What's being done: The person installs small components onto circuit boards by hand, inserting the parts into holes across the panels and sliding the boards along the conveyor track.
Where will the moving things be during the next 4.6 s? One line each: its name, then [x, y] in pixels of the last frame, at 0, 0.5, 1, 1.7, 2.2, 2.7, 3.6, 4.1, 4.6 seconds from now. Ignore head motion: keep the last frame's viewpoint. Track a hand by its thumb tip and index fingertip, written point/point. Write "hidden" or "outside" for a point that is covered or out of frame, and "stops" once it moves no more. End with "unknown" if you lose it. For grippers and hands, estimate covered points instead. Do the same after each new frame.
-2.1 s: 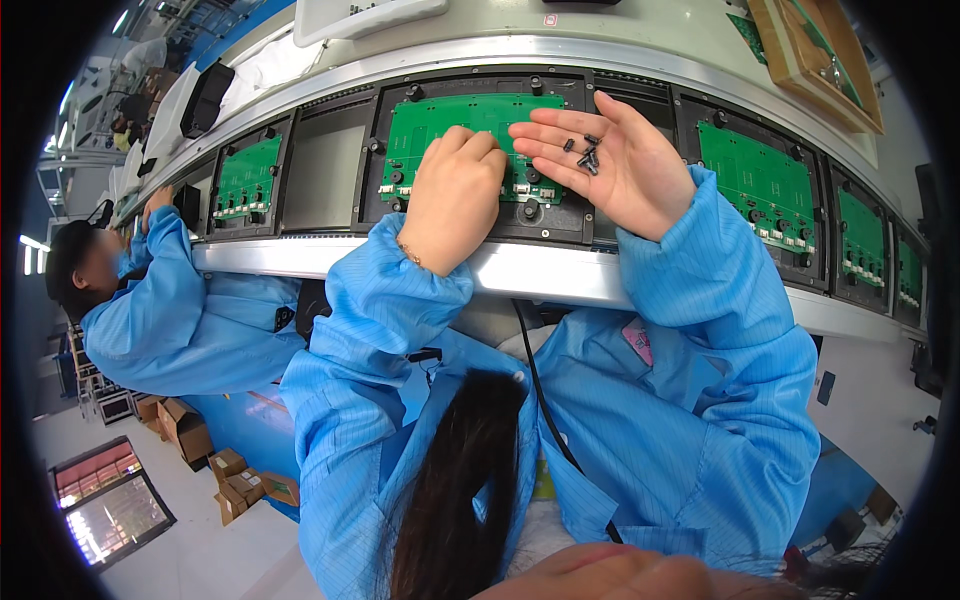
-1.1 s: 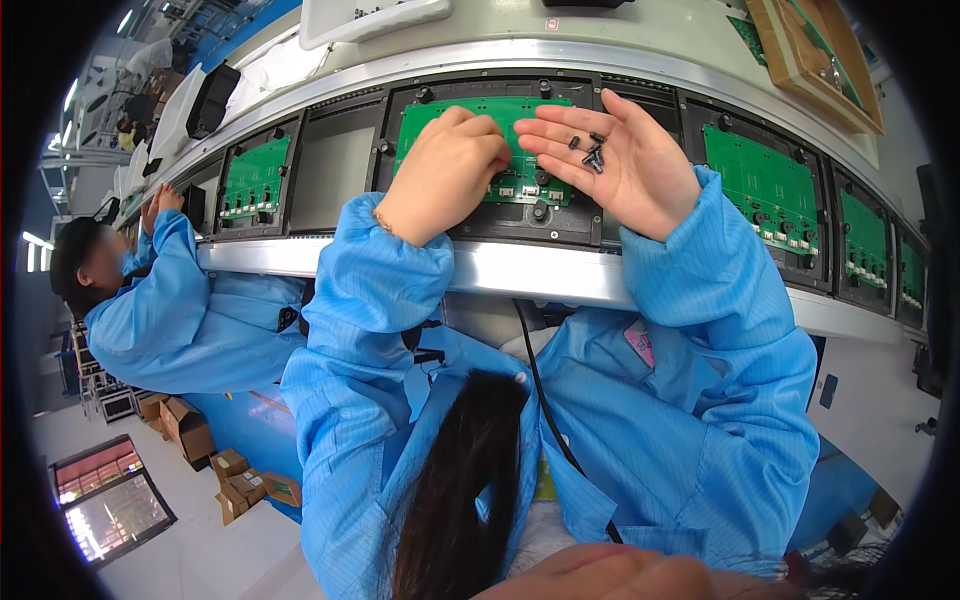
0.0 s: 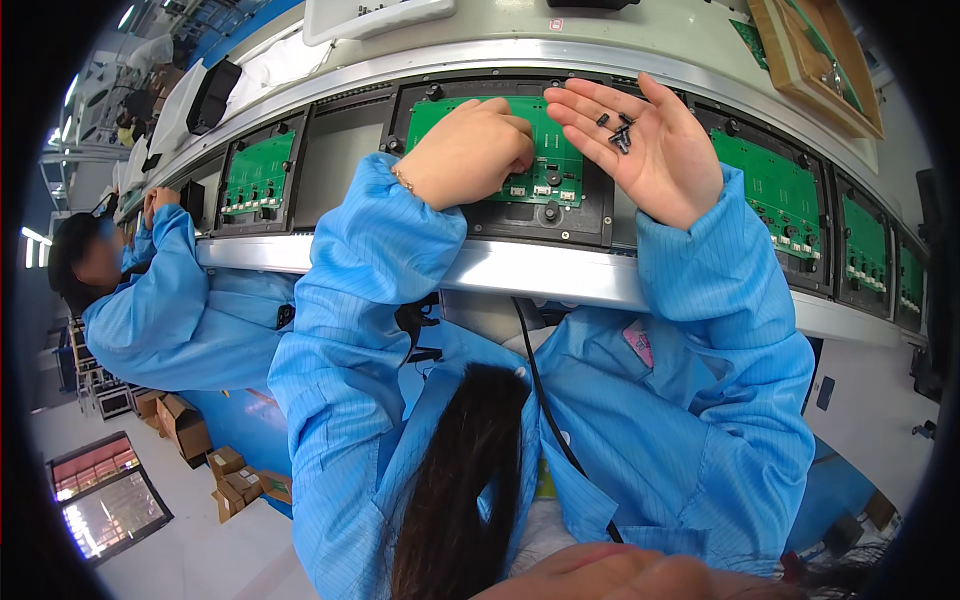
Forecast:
handful of small black capacitors: [618, 132] [611, 133] [611, 132] [590, 150] [589, 147] hidden hidden hidden [575, 145]
left hand: [509, 163]/[514, 163] [494, 157]/[498, 159] [503, 155]/[504, 154] [562, 140]/[569, 127] [500, 155]/[501, 137] [471, 163]/[476, 160] [475, 167]/[480, 161] [480, 170]/[483, 167] [483, 169]/[483, 169]
right hand: [643, 77]/[572, 85] [633, 77]/[564, 88] [633, 78]/[563, 87] [618, 97]/[548, 109] [603, 90]/[540, 108] unknown

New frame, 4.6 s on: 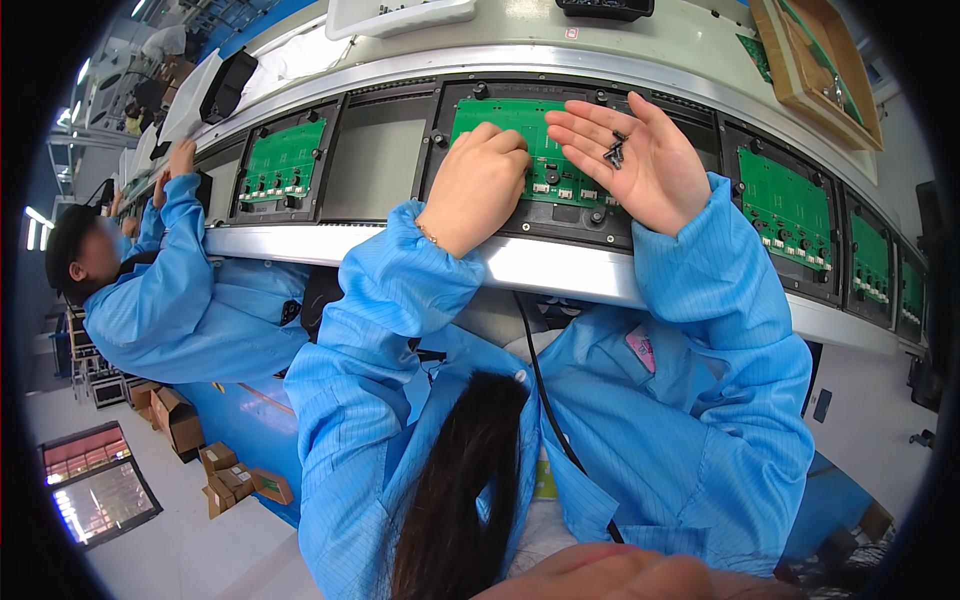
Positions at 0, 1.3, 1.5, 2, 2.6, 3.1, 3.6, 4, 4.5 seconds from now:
handful of small black capacitors: [615, 151] [610, 146] [609, 145] [607, 142] hidden hidden [593, 142] [586, 144] [582, 145]
left hand: [521, 169]/[521, 170] [494, 158]/[501, 153] [493, 157]/[497, 153] [513, 163]/[518, 162] [500, 164]/[507, 162] [521, 182]/[518, 175] [532, 162]/[528, 152] [571, 164]/[577, 144] [490, 138]/[492, 129]

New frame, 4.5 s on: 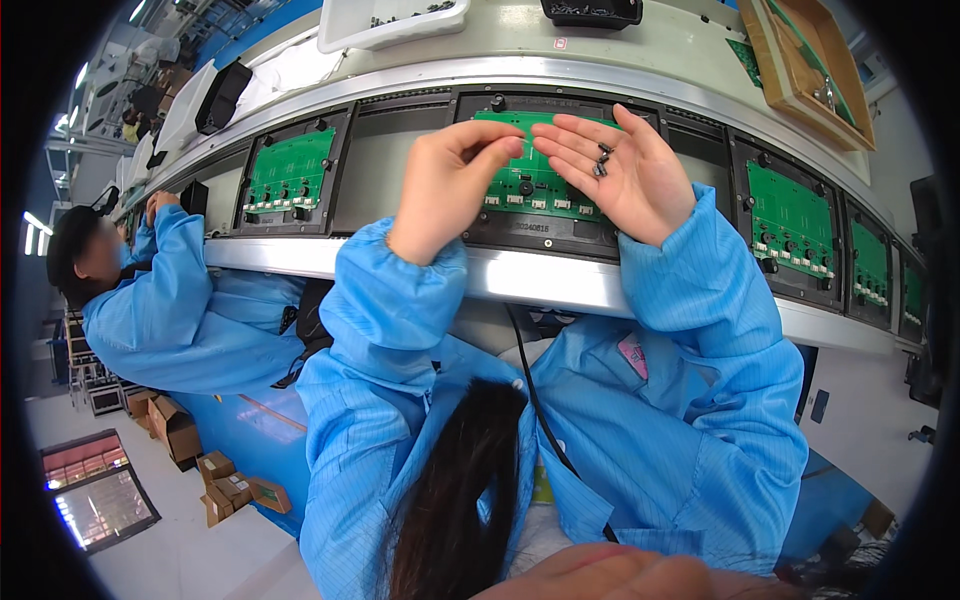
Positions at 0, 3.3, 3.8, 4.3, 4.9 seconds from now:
left hand: [513, 153]/[514, 143] [488, 177]/[494, 170] [492, 176]/[493, 175] [493, 175]/[499, 173] [493, 206]/[495, 183]

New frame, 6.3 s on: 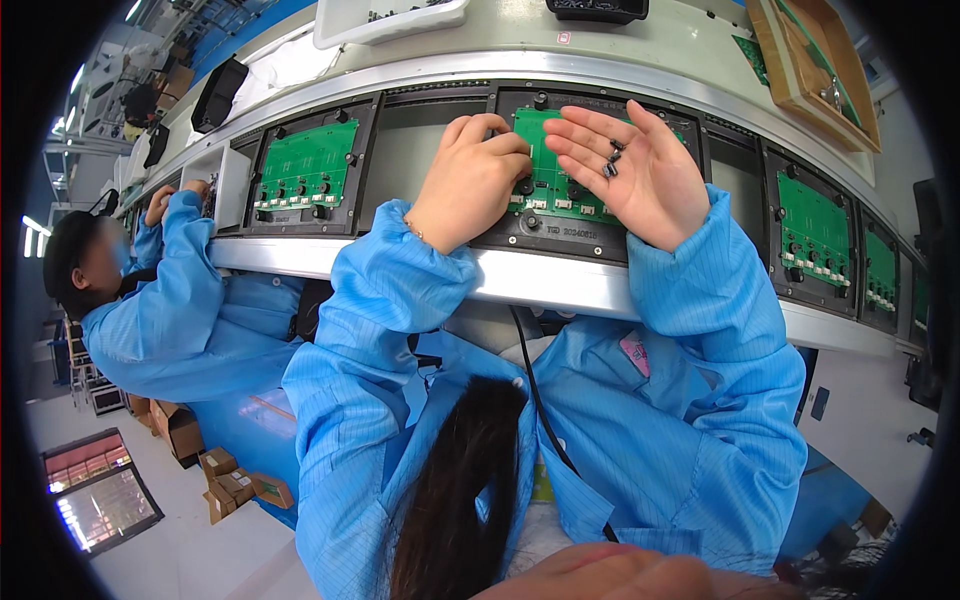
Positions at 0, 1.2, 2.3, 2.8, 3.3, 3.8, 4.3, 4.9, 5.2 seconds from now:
green circuit board in black carrier: [594, 169] [597, 170] [640, 174] [622, 171] stops
green circuit board in black carrier: [307, 168] [307, 168] [304, 172] [386, 164] [373, 169] stops
handful of small black capacitors: [612, 159] hidden hidden [548, 165] [545, 170] [541, 159] [520, 172] hidden hidden
left hand: [516, 172]/[520, 169] [434, 139]/[446, 125] [375, 210]/[360, 197] [501, 232]/[486, 203] [522, 199]/[525, 168] [521, 186]/[526, 168] [467, 171]/[472, 148] [462, 176]/[463, 155] [447, 174]/[450, 159]
right hand: [633, 103]/[564, 112] [559, 221]/[535, 214] [555, 228]/[530, 210] [561, 123]/[514, 134] [568, 114]/[506, 135] [560, 109]/[498, 135] [521, 133]/[491, 154] [491, 155]/[482, 166] [484, 158]/[473, 168]

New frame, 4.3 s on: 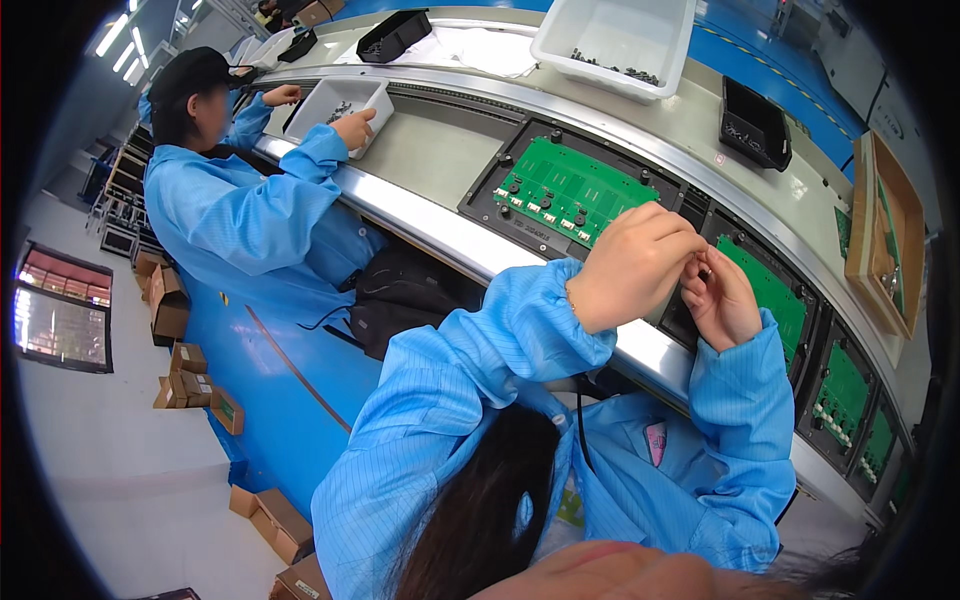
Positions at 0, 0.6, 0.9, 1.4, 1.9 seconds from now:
left hand: [685, 260]/[701, 249] [683, 262]/[695, 250] [670, 253]/[679, 245] [611, 223]/[619, 215] [606, 231]/[612, 225]
right hand: [714, 247]/[687, 250] [693, 253]/[684, 257] [687, 252]/[675, 254] [687, 248]/[672, 245] [680, 244]/[663, 243]

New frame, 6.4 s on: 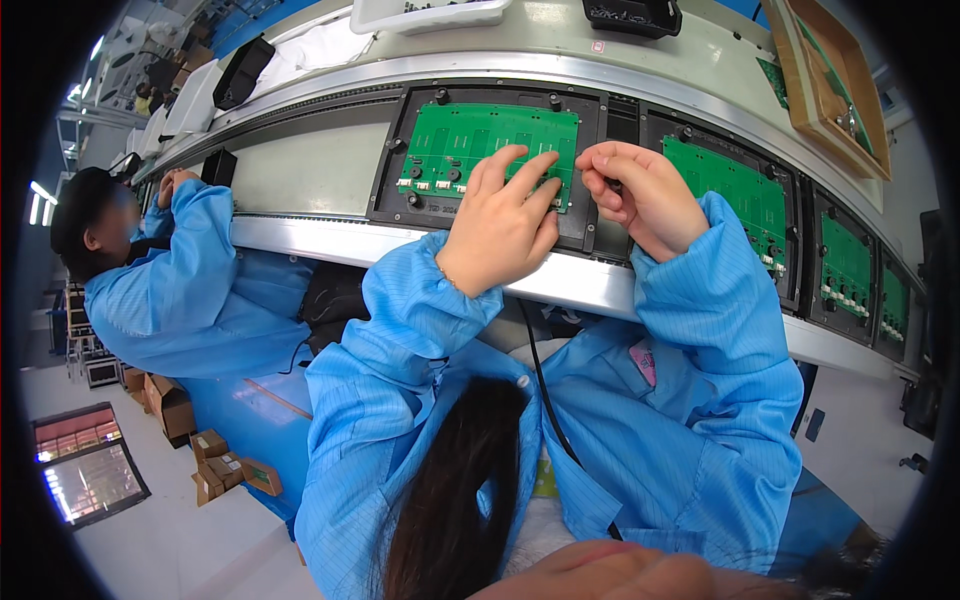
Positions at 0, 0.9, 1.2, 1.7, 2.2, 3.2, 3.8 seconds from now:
handful of small black capacitors: [614, 184] [598, 168] [594, 168] [599, 163] [596, 164] [590, 165] [585, 165]
left hand: [550, 212]/[555, 182] [588, 200]/[592, 181] [555, 188]/[553, 177] [494, 175]/[496, 160] [513, 185]/[528, 174] [510, 167]/[512, 165] [506, 172]/[511, 165]
right hand: [596, 162]/[574, 166] [625, 126]/[561, 136] [622, 122]/[559, 135] [619, 117]/[566, 126] [614, 121]/[563, 127] [605, 123]/[555, 129] [599, 125]/[551, 130]

